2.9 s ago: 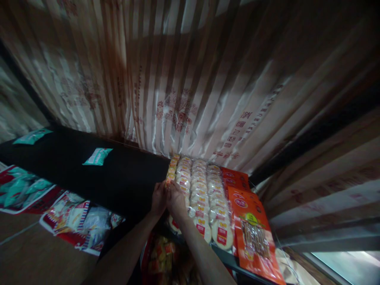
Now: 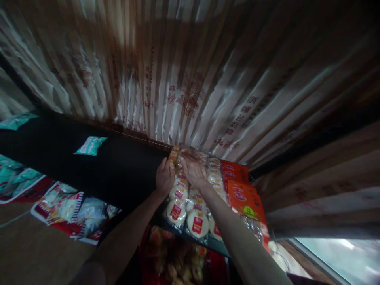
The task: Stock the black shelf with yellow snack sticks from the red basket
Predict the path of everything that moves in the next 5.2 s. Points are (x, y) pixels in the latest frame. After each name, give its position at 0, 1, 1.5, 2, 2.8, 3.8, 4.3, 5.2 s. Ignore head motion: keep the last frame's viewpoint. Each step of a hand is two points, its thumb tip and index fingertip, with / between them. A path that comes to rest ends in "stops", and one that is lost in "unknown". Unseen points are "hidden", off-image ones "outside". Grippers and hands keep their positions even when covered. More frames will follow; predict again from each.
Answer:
yellow snack stick packet: hidden hidden hidden hidden hidden (184, 277) (186, 277) (176, 277)
left hand: (171, 167)/(170, 161) (175, 283)/(181, 281) unknown
right hand: (182, 158)/(176, 156) (179, 275)/(175, 271) unknown

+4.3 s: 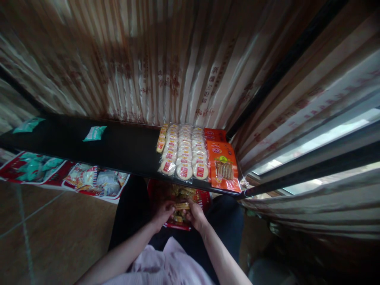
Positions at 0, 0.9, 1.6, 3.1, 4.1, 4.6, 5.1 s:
yellow snack stick packet: (182, 206) (174, 206) (167, 205) (159, 198) (153, 191) (150, 182) (151, 176)
left hand: (175, 209)/(176, 204) (167, 198)/(168, 201) (165, 199)/(164, 199) (158, 200)/(161, 197) (154, 191)/(154, 187) (151, 184)/(151, 180) (152, 181)/(148, 176)
right hand: (186, 196)/(185, 202) (182, 200)/(180, 199) (174, 210)/(175, 209) (163, 205)/(162, 208) (156, 201)/(153, 197) (154, 192)/(152, 192) (159, 181)/(156, 179)

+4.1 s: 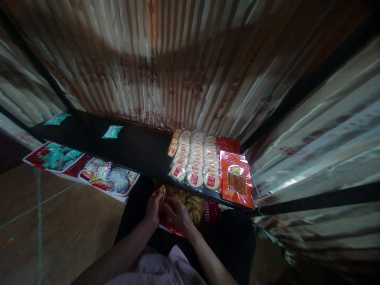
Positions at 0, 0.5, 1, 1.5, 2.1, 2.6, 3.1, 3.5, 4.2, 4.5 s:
yellow snack stick packet: (162, 194) (160, 185) (161, 178) (163, 164) (167, 155) (170, 151) stops
left hand: (164, 194)/(163, 190) (161, 186)/(161, 182) (162, 184)/(158, 179) (164, 171)/(159, 165) (167, 159)/(165, 157) (169, 156)/(167, 154) (170, 157)/(169, 155) (170, 155)/(168, 154) (172, 152)/(173, 147) (172, 151)/(173, 147)
right hand: (166, 205)/(162, 200) (164, 195)/(161, 194) (169, 185)/(167, 182) (168, 173)/(163, 170) (168, 165)/(164, 163) (169, 161)/(165, 159) (170, 162)/(165, 159) (175, 159)/(171, 154) (179, 161)/(180, 153) (179, 161)/(180, 154)

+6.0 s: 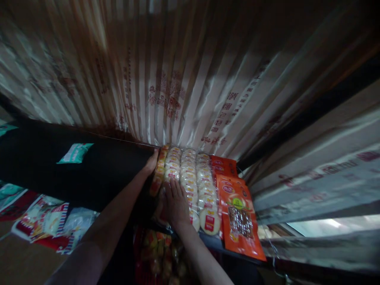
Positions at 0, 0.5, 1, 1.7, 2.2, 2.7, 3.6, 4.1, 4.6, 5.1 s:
yellow snack stick packet: hidden hidden hidden hidden hidden (168, 274) (169, 270) (168, 270) (167, 268) (161, 270)
left hand: (155, 150)/(159, 151) (162, 227)/(160, 206) (182, 245)/(188, 226) (158, 270)/(168, 254) (164, 281)/(169, 273) (163, 278)/(170, 271) (164, 279)/(165, 282) (159, 278)/(162, 277) (164, 278)/(164, 272) (159, 269)/(160, 272)
right hand: (165, 196)/(165, 184) (186, 216)/(190, 200) (196, 228)/(204, 213) (184, 273)/(178, 258) outside/(169, 281) outside/(159, 275) (172, 272)/(176, 266) (171, 276)/(173, 265) (169, 281)/(170, 264) (169, 279)/(167, 264)

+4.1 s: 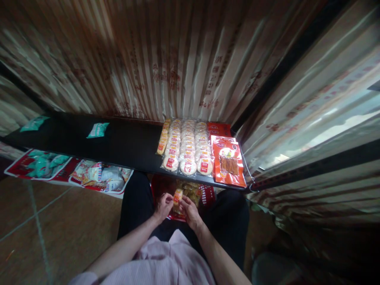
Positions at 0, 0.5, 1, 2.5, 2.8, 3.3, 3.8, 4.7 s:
yellow snack stick packet: (177, 198) (176, 197) (172, 198) (160, 185) (153, 171) (149, 155) (152, 147) (153, 142)
left hand: (171, 202)/(173, 202) (174, 201)/(175, 200) (170, 198)/(172, 200) (160, 195)/(159, 188) (156, 181)/(155, 175) (154, 164)/(154, 157) (157, 156)/(157, 150) (159, 154)/(159, 152)
right hand: (179, 199)/(180, 196) (178, 201)/(178, 195) (177, 200)/(176, 196) (166, 191)/(165, 187) (164, 179)/(161, 174) (161, 163)/(159, 157) (163, 157)/(162, 152) (164, 155)/(159, 157)

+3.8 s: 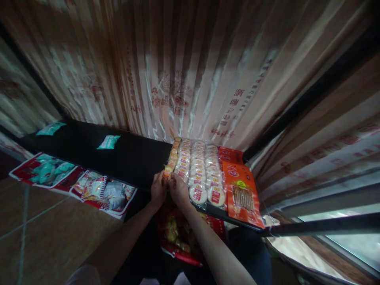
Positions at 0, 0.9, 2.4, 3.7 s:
left hand: (165, 177)/(165, 171) (168, 176)/(167, 173) (170, 168)/(169, 162) (166, 175)/(165, 167)
right hand: (172, 180)/(170, 174) (173, 178)/(168, 180) (175, 176)/(178, 167) (185, 183)/(185, 172)

